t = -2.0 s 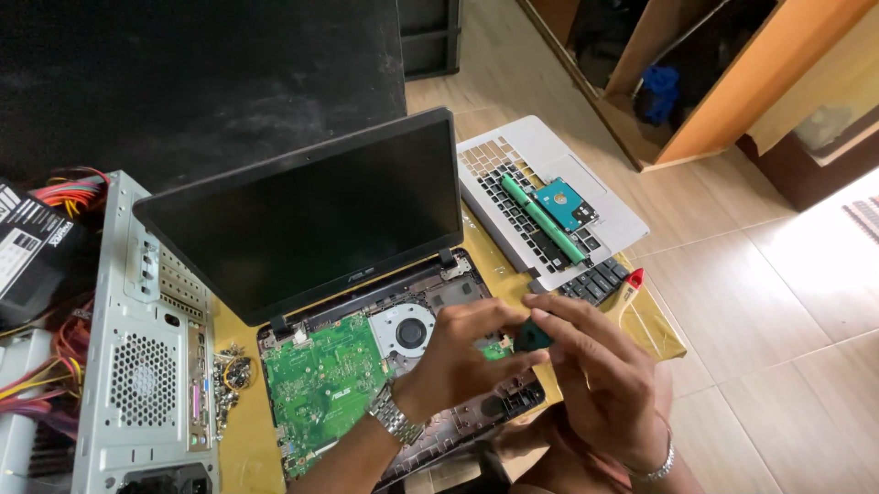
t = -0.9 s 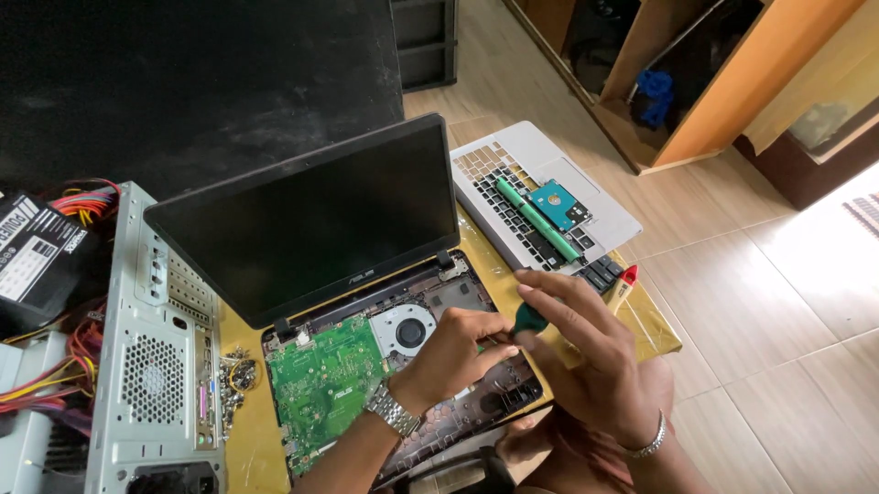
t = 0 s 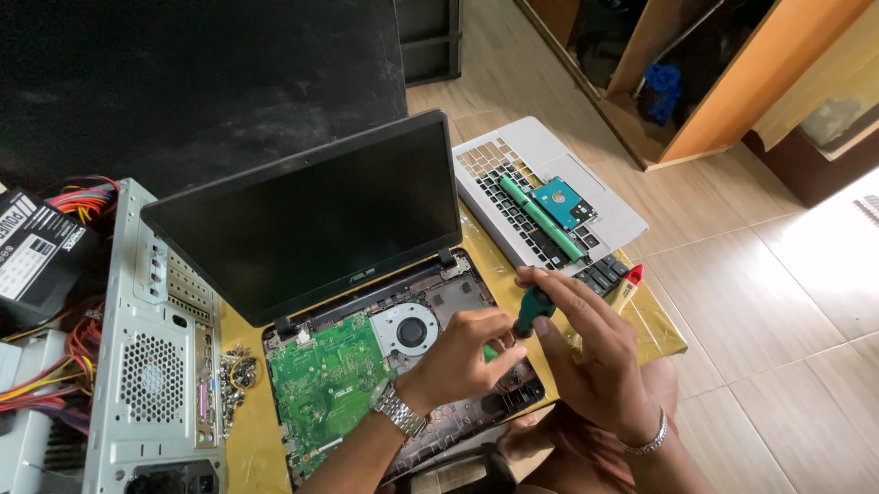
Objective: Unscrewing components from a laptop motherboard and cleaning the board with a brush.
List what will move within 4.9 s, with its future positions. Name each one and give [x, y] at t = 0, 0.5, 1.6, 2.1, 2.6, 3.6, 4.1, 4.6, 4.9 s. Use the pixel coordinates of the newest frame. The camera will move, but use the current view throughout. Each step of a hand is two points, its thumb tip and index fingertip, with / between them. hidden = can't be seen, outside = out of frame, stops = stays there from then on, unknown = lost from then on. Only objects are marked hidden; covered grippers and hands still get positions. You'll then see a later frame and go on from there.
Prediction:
green-handled screwdriver: [530, 312] [515, 304] [452, 303] [456, 302] [520, 355] [383, 320] [395, 342] [351, 260] [337, 252]
left hand: [527, 349]/[509, 350] [526, 346]/[499, 346] [502, 328]/[492, 335] [498, 344]/[495, 345] [483, 399]/[479, 395] [355, 437]/[327, 407] [356, 443]/[327, 394] [358, 439]/[330, 393] [355, 434]/[334, 391]
right hand: [534, 322]/[532, 276] [546, 334]/[549, 293] [527, 322]/[528, 322] [536, 320]/[532, 309] [508, 384]/[533, 312] [389, 337]/[392, 272] [404, 367]/[405, 300] [357, 276]/[354, 220] [344, 267]/[338, 210]

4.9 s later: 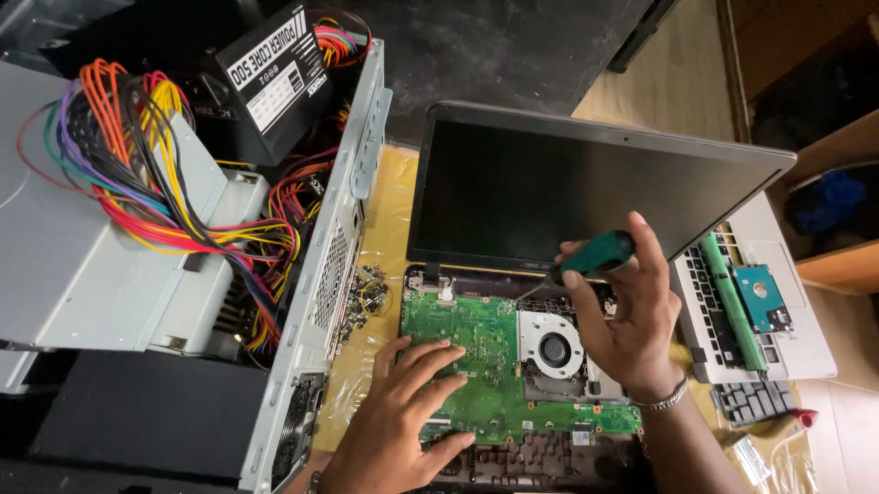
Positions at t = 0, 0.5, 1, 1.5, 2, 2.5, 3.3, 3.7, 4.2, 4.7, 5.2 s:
green-handled screwdriver: [585, 259] [585, 257] [601, 262] [590, 261] [578, 250] [571, 247] [570, 272] [573, 258] [583, 258] stops
left hand: [475, 437]/[467, 379] [485, 409]/[473, 368] [566, 292]/[575, 270] [562, 301]/[567, 291] [554, 297]/[561, 284] [547, 300]/[559, 289] [572, 287]/[583, 275] [581, 287]/[556, 266] [586, 286]/[584, 240] [593, 292]/[577, 265] [595, 285]/[588, 265]
right hand: [572, 274]/[634, 221] [567, 272]/[622, 213] [583, 279]/[643, 229] [576, 280]/[642, 229] [565, 271]/[619, 207] [562, 256]/[588, 215] [584, 289]/[569, 251] [585, 267]/[577, 232] [590, 269]/[589, 213] [601, 275]/[604, 230] [606, 269]/[601, 222]

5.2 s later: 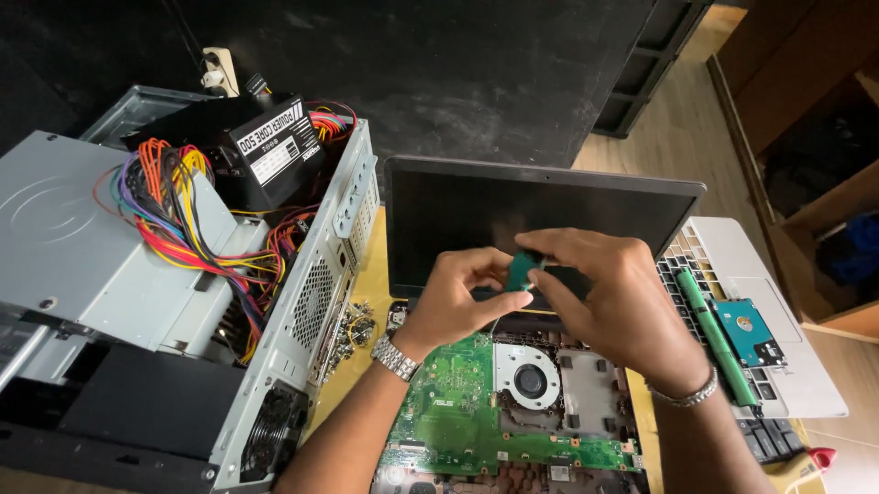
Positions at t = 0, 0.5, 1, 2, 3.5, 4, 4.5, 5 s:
green-handled screwdriver: [518, 276] [517, 276] [515, 271] [526, 282] [508, 304] stops
left hand: [530, 300]/[527, 285] [531, 300]/[525, 278] [528, 301]/[514, 301] [532, 311]/[509, 320] [523, 327]/[511, 330] [520, 335]/[513, 335] [517, 330]/[499, 339] [520, 328]/[512, 331]
right hand: [524, 280]/[518, 240] [521, 274]/[518, 248] [504, 281]/[504, 234] [527, 299]/[515, 249] [511, 308]/[522, 316] [507, 320]/[539, 317] [507, 323]/[510, 325] [512, 311]/[536, 308]

